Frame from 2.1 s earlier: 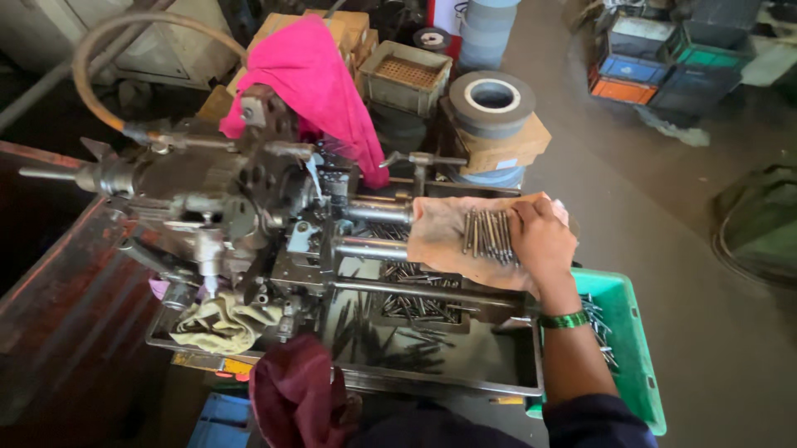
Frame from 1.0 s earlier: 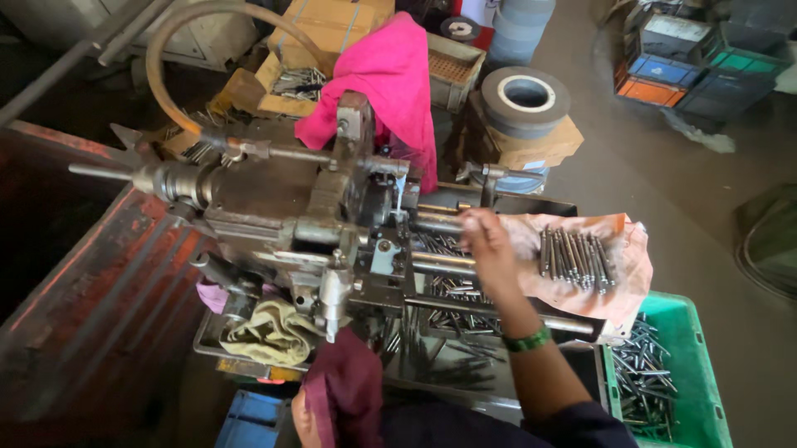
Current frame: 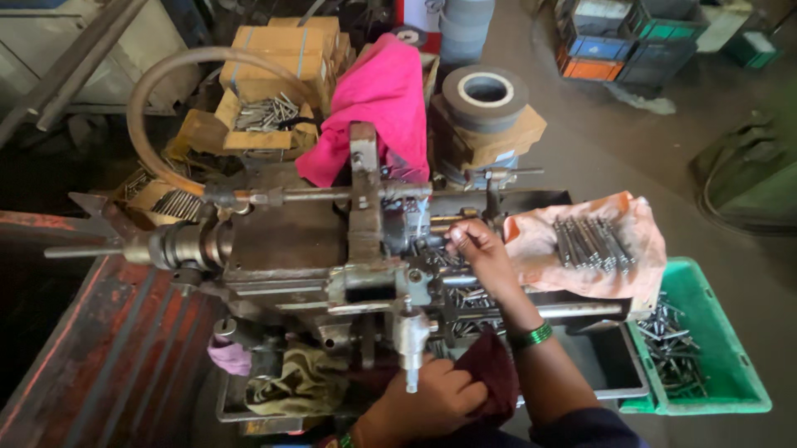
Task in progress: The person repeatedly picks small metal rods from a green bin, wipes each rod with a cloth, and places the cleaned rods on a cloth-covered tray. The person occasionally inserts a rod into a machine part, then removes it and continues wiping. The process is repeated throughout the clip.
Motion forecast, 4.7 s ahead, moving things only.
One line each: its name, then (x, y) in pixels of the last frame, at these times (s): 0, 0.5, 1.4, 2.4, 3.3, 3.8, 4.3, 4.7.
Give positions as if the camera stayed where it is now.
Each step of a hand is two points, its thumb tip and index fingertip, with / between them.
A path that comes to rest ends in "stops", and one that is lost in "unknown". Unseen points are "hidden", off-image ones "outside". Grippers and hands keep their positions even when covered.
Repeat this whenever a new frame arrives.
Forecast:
maroon wiping cloth: (486, 373) (479, 382) (474, 373) (478, 375) (473, 376) (478, 383) (485, 345) (587, 358)
small steel rod: (441, 243) hidden hidden (427, 226) hidden hidden hidden hidden
left hand: (479, 404)/(465, 400) (458, 405)/(451, 404) (455, 399)/(457, 396) (457, 402)/(458, 397) (453, 407)/(455, 400) (474, 409)/(465, 396) (495, 374)/(493, 351) (586, 407)/(590, 399)
right hand: (453, 231)/(446, 232) (422, 231)/(427, 234) (415, 228)/(418, 226) (453, 224)/(441, 219) (444, 236)/(418, 215) (482, 274)/(445, 245) (654, 340)/(607, 303) (682, 390)/(652, 352)

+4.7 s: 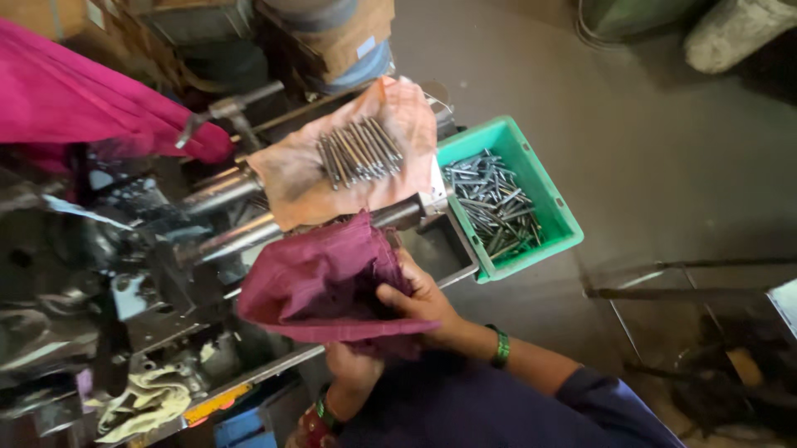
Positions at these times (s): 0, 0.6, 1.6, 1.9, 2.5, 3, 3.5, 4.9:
maroon wiping cloth: (326, 286) (328, 334) (453, 292) (452, 303) (392, 338) (384, 345) (415, 331) (459, 307)
left hand: (356, 323)/(364, 312) (356, 353)/(360, 339) (440, 306)/(452, 303) (447, 306)/(449, 284) (369, 336)/(371, 313) (363, 347)/(359, 323) (394, 325)/(393, 303) (447, 301)/(449, 282)
right hand: (384, 293)/(373, 260) (475, 233)/(472, 230) (507, 286)/(496, 286) (465, 289)/(461, 289) (402, 103)/(398, 105) (470, 118)/(456, 108) (533, 184)/(531, 185) (456, 271)/(451, 265)

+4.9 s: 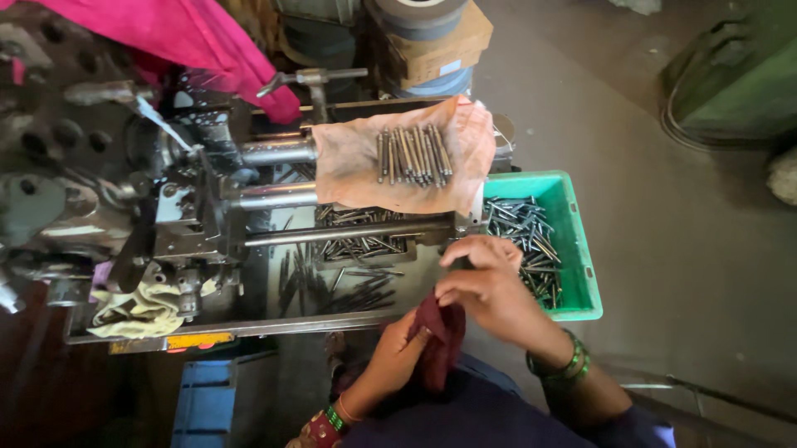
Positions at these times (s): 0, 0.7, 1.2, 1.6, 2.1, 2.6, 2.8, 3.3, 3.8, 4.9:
maroon wiping cloth: (438, 336) (389, 336) (387, 331) (405, 332) (414, 327) (428, 327) (421, 332) (421, 337) (409, 344) (344, 327)
small steel rod: hidden hidden hidden hidden hidden hidden hidden (423, 296) (427, 265) hidden
left hand: (429, 326)/(438, 308) (378, 325)/(387, 307) (374, 319)/(384, 304) (392, 319)/(401, 302) (398, 317)/(407, 298) (417, 323)/(425, 301) (414, 322)/(423, 299) (410, 325)/(422, 309) (398, 330)/(408, 310) (329, 315)/(338, 298)
right hand: (445, 298)/(441, 291) (426, 124)/(425, 116) (520, 220)/(513, 207) (520, 256)/(517, 254) (530, 234)/(523, 235) (432, 304)/(433, 300) (421, 308)/(424, 304) (439, 282)/(433, 283) (436, 255)/(430, 250) (531, 190)/(530, 180)

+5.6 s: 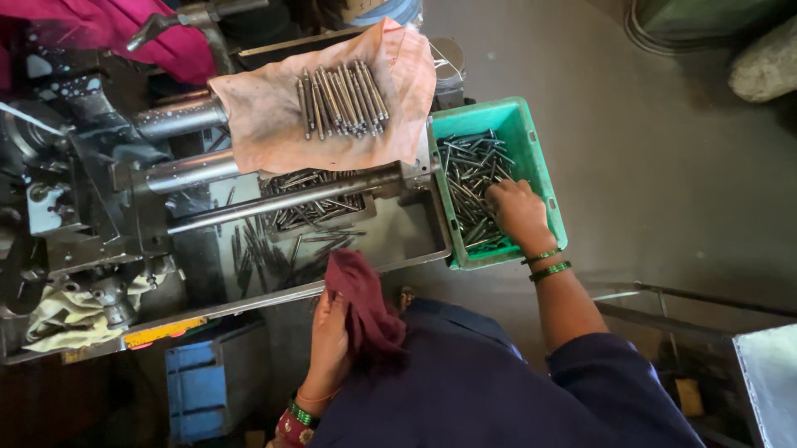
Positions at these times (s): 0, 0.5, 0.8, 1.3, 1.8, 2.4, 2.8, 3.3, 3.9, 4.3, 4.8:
maroon wiping cloth: (364, 305) (392, 272) (365, 292) (240, 301) (145, 296) (147, 278) (155, 285) (164, 284) (162, 285) (163, 288) (160, 279)
small steel rod: hidden (412, 260) (360, 246) (242, 250) (121, 151) (97, 135) (81, 124) (62, 112) (32, 116) outside hidden
left hand: (343, 292)/(347, 269) (378, 275)/(386, 258) (359, 279)/(363, 257) (238, 291)/(231, 289) (162, 329)/(127, 321) (135, 308)/(120, 307) (133, 312)/(123, 310) (142, 305)/(135, 303) (139, 311)/(128, 308) (139, 310)/(129, 309) (158, 310)/(135, 303)
right hand: (492, 196)/(488, 196) (423, 248)/(419, 245) (362, 239)/(359, 237) (269, 264)/(250, 266) (106, 136)/(92, 111) (30, 113)/(61, 114) (15, 118)/(31, 112) (88, 94)/(81, 89) (57, 109)/(48, 98) outside/(10, 103) (68, 176)/(63, 145)

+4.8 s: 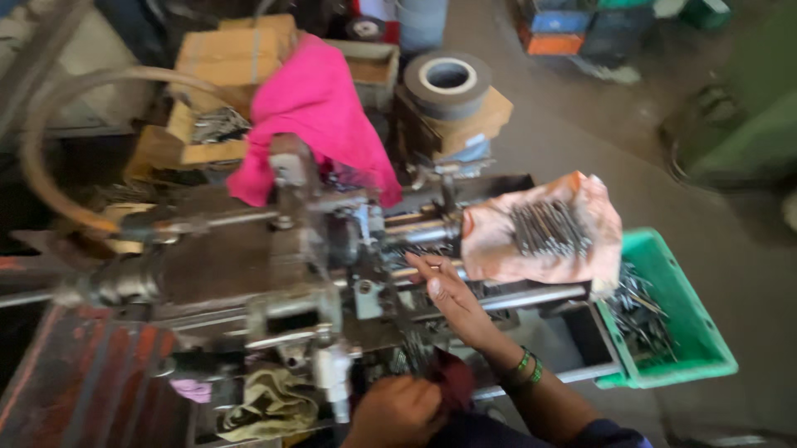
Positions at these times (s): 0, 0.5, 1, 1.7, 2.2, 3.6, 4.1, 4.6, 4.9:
maroon wiping cloth: (448, 380) (450, 386) (483, 383) (495, 405) (530, 378) (584, 359) (569, 356) (593, 351) (597, 349)
left hand: (444, 412)/(430, 402) (442, 388)/(438, 381) (459, 392)/(461, 359) (470, 415)/(467, 379) (535, 414)/(500, 371) (564, 339)/(559, 316) (535, 332)/(549, 316) (565, 337)/(559, 312) (548, 334)/(584, 334)
right hand: (431, 283)/(409, 258) (593, 334)/(585, 317) (683, 329)/(683, 325) (690, 320)/(691, 323) (704, 312)/(705, 312) (625, 411)/(608, 387) (614, 414)/(588, 377) (626, 412)/(612, 368) (606, 426)/(590, 390)

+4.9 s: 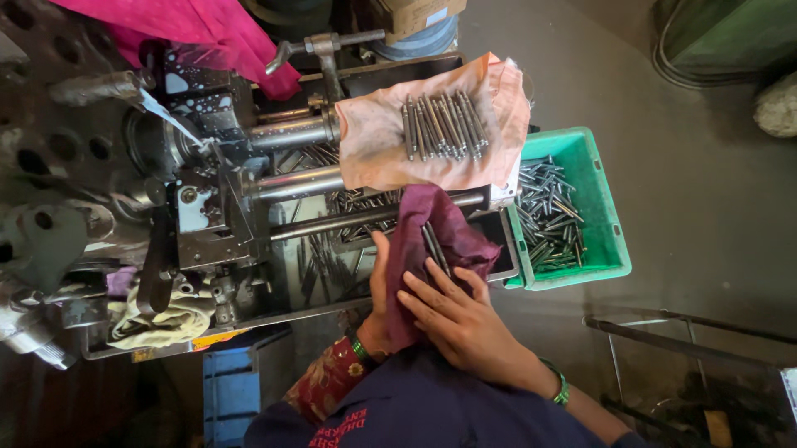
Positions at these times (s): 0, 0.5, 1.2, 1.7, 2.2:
maroon wiping cloth: (430, 255) (437, 261) (410, 280) (372, 289) (278, 317)
small steel rod: (437, 249) (442, 259) (419, 276) (404, 248) (222, 132)
small steel rod: (430, 249) (426, 262) (421, 278) hidden hidden
left hand: (388, 240)/(423, 240) (433, 256)/(435, 233) (400, 257)/(405, 246) (346, 264)/(355, 249) (282, 310)/(274, 283)
right hand: (421, 327)/(407, 296) (452, 296)/(460, 273) (436, 286)/(427, 275) (410, 216)/(397, 214) (236, 145)/(240, 140)

